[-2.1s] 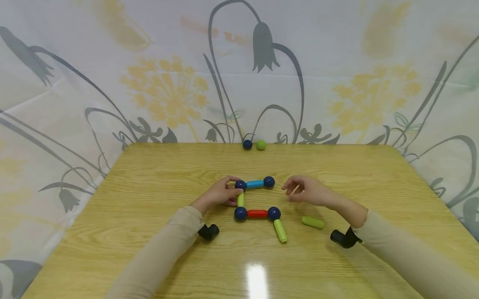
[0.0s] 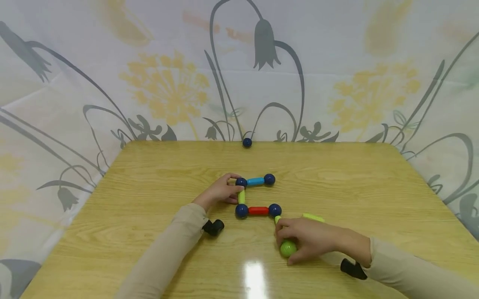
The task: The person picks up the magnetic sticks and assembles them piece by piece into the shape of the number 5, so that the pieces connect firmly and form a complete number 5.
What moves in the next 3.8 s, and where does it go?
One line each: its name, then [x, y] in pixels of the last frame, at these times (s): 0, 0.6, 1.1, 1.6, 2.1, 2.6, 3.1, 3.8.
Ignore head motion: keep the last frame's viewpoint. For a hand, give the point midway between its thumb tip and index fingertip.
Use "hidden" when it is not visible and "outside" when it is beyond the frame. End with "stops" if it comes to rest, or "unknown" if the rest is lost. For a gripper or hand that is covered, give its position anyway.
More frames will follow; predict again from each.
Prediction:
light green magnetic stick: [313, 218] [313, 219] [295, 226] [275, 249] stops
dark blue magnetic ball: [247, 143] [247, 143] [247, 143] [247, 143] [247, 143] [247, 143] [256, 152] [264, 211]
right hand: [285, 254] [307, 220] [298, 227] [279, 248] [276, 186] [249, 146] [256, 154] [263, 215]

